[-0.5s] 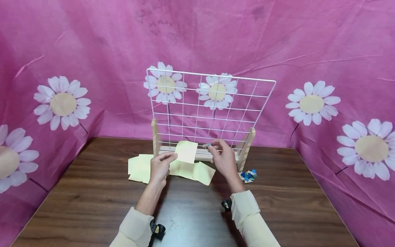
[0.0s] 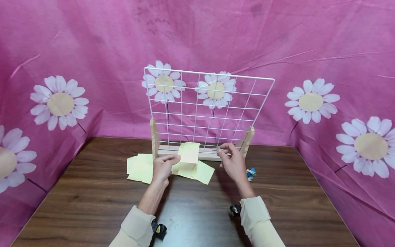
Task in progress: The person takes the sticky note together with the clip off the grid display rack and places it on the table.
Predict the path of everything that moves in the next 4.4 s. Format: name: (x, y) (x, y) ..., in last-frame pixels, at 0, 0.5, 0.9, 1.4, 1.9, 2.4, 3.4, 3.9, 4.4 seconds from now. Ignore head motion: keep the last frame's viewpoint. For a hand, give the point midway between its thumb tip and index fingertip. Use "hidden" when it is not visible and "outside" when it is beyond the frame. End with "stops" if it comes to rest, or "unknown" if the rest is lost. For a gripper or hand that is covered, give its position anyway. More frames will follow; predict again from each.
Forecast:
yellow sticky note: (189, 152) (193, 156) (195, 157) (199, 158) (204, 161) (209, 166) (213, 167) stops
small wooden clip: (217, 150) (230, 153) (234, 156) (243, 159) (248, 164) (254, 168) (250, 171) stops
left hand: (183, 157) (187, 160) (189, 162) (192, 164) (197, 166) (202, 168) (208, 172) stops
right hand: (223, 150) (232, 153) (238, 156) (247, 159) (256, 165) (262, 170) (257, 174) stops

